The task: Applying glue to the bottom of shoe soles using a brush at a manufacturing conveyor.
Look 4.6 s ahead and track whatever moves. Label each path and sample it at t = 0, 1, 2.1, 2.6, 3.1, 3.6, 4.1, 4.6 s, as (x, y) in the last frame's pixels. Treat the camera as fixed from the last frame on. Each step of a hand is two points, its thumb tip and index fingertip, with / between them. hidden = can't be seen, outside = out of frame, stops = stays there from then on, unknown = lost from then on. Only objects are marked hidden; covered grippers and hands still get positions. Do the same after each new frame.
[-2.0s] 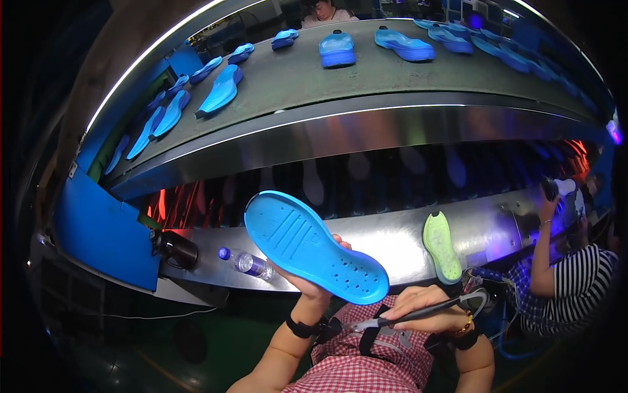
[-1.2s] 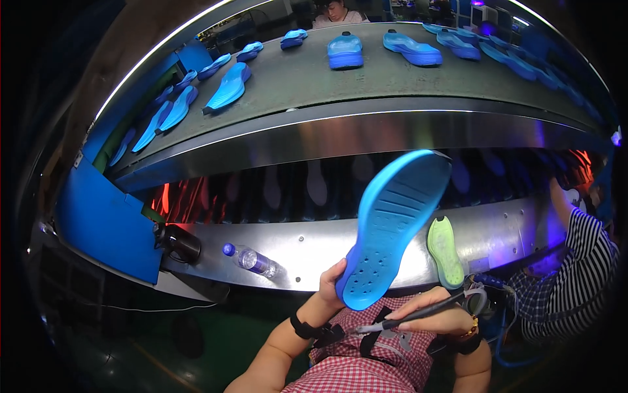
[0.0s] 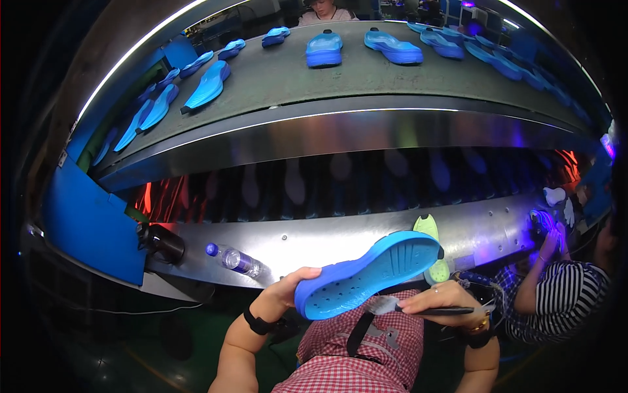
glue brush with black handle: (422, 309) (383, 324) (408, 306) (400, 286) (398, 293) (405, 287) (416, 321) (428, 336)
blue shoe sole: (368, 275) (328, 262) (320, 249) (332, 229) (356, 213) (363, 209) (401, 250) (399, 304)
left hand: (325, 267)/(347, 267) (280, 249)/(324, 234) (259, 239)/(323, 212) (291, 239)/(336, 224) (317, 249)/(352, 236) (323, 250)/(356, 235) (349, 260)/(377, 252) (373, 295)/(384, 299)
right hand: (416, 317)/(408, 309) (377, 323)/(373, 316) (400, 312)/(393, 302) (400, 288)/(395, 279) (391, 301)/(387, 290) (397, 303)/(392, 289) (407, 335)/(396, 326) (421, 342)/(408, 340)

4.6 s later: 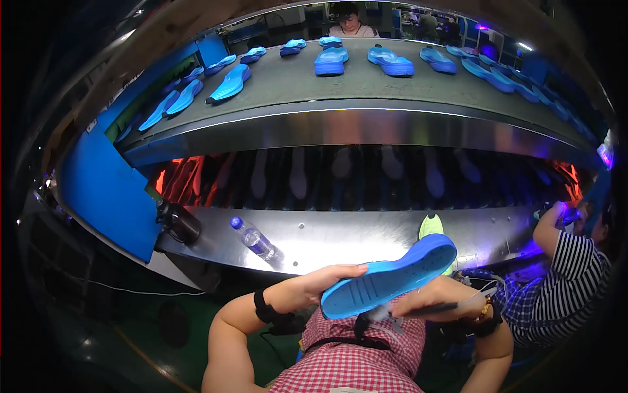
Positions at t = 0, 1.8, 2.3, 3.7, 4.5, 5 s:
glue brush with black handle: (417, 311) (447, 248) (442, 247) (440, 239) (437, 233) (428, 250)
blue shoe sole: (391, 278) (282, 69) stops
blue shoe sole: (331, 62) (331, 62) (330, 63) (398, 245) (391, 252) (396, 244)
left hand: (367, 267)/(378, 277) (277, 76)/(300, 82) (337, 78)/(322, 64) (368, 227)/(407, 234) (356, 229)/(394, 232) (361, 225)/(400, 225)
right hand: (410, 317)/(397, 313) (449, 254)/(444, 245) (458, 242)/(448, 240) (439, 241)/(437, 232) (429, 238)/(426, 229) (425, 254)/(420, 242)

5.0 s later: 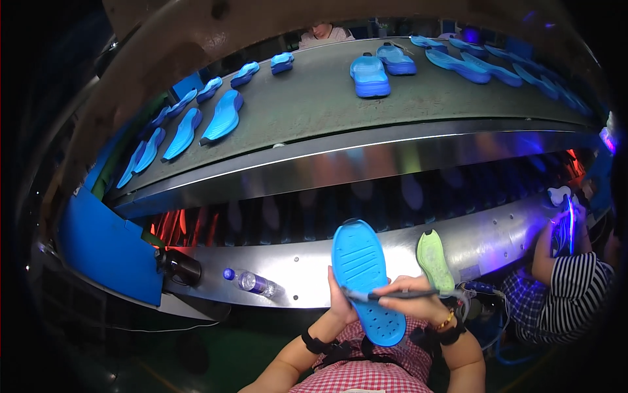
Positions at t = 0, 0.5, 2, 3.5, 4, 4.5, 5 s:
glue brush with black handle: (391, 295) (405, 297) (406, 315) (431, 308) (403, 320) (424, 316) (428, 319)
blue shoe sole: (366, 281) (330, 266) (403, 253) (352, 271) (356, 271) (358, 273) (353, 267)
left hand: (326, 267)/(370, 259) (286, 273)/(332, 244) (358, 274)/(384, 265) (328, 259)/(358, 250) (316, 261)/(359, 247) (310, 265)/(356, 242) (302, 266)/(353, 239)
right hand: (387, 300)/(381, 287) (393, 312)/(389, 299) (403, 326)/(393, 316) (426, 317)/(425, 305) (397, 322)/(395, 316) (408, 325)/(404, 313) (418, 331)/(411, 319)

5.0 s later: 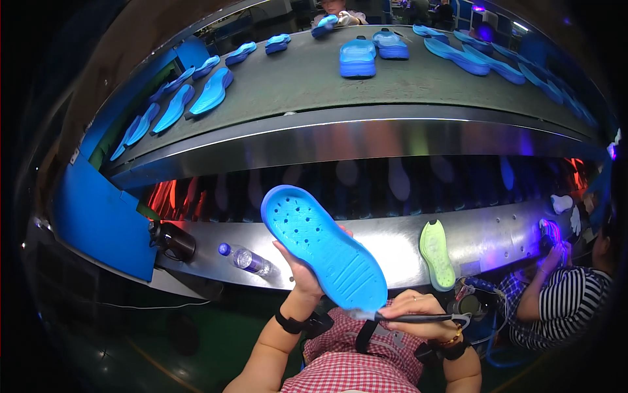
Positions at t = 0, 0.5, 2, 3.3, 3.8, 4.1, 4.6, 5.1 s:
glue brush with black handle: (404, 317) (402, 302) (420, 321) (415, 284) (441, 238) (421, 268) (458, 259) (455, 263)
blue shoe sole: (325, 249) (369, 229) (408, 279) (406, 266) (394, 261) (387, 255) (292, 87) (267, 81)
left hand: (270, 242)/(326, 218) (328, 259)/(367, 247) (384, 275)/(394, 280) (386, 274)/(394, 273) (372, 265)/(387, 265) (371, 260)/(386, 258) (260, 123)/(288, 101) (377, 95)/(344, 66)
right hand: (392, 329)/(385, 315) (396, 306)/(394, 294) (421, 325)/(407, 321) (404, 287)/(399, 286) (438, 236)/(434, 229) (412, 269)/(409, 259) (462, 267)/(460, 253) (455, 268)/(451, 259)

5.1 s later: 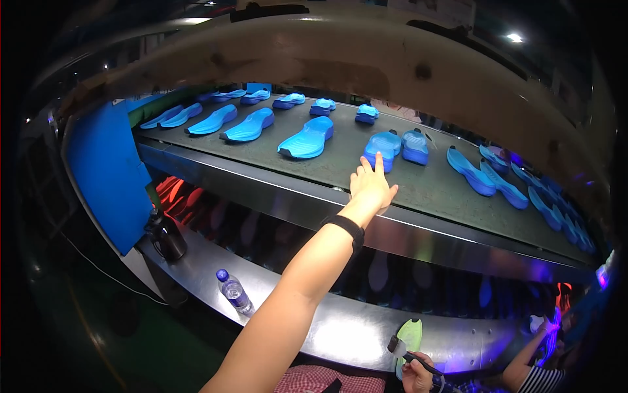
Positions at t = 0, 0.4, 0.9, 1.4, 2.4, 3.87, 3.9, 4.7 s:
glue brush with black handle: (412, 358) (410, 365) (416, 355) (390, 339) (379, 376) (378, 381) (378, 384) (400, 385)
blue shoe sole: (382, 149) (375, 166) (327, 290) (356, 358) (347, 342) (375, 311) (377, 313) (381, 364)
left hand: (393, 189)/(375, 153) (391, 197)/(381, 182) (295, 290)/(340, 296) (328, 335)/(370, 348) (314, 322)/(361, 329) (331, 334)/(359, 330) (329, 335)/(359, 331) (355, 351)/(365, 361)
right hand: (411, 362)/(410, 354) (412, 367)/(412, 360) (415, 357)/(417, 349) (382, 339)/(383, 332) (365, 381)/(364, 370) (369, 386)/(369, 374) (367, 392)/(366, 379) (400, 391)/(391, 384)

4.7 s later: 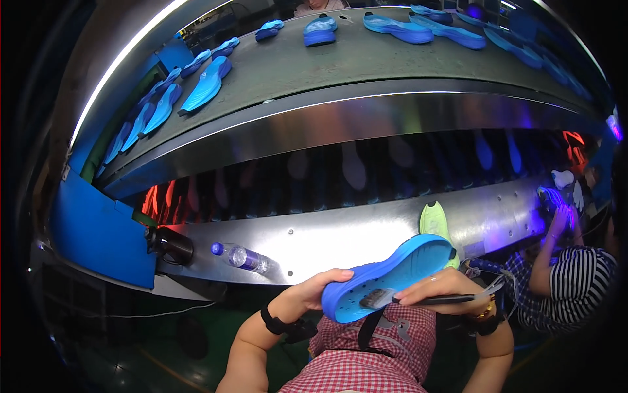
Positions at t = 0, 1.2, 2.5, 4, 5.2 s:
glue brush with black handle: (417, 300) (385, 305) (406, 286) (420, 298) (427, 257)
blue shoe sole: (388, 278) (342, 256) (327, 231) (408, 262) (392, 246)
left hand: (351, 272)/(376, 276) (301, 246)/(345, 230) (288, 241)/(333, 221) (378, 255)/(394, 263) (368, 250)/(382, 250)
right hand: (420, 307)/(405, 302) (378, 305)/(374, 298) (406, 290)/(400, 279) (422, 304)/(407, 298) (418, 257)/(420, 246)

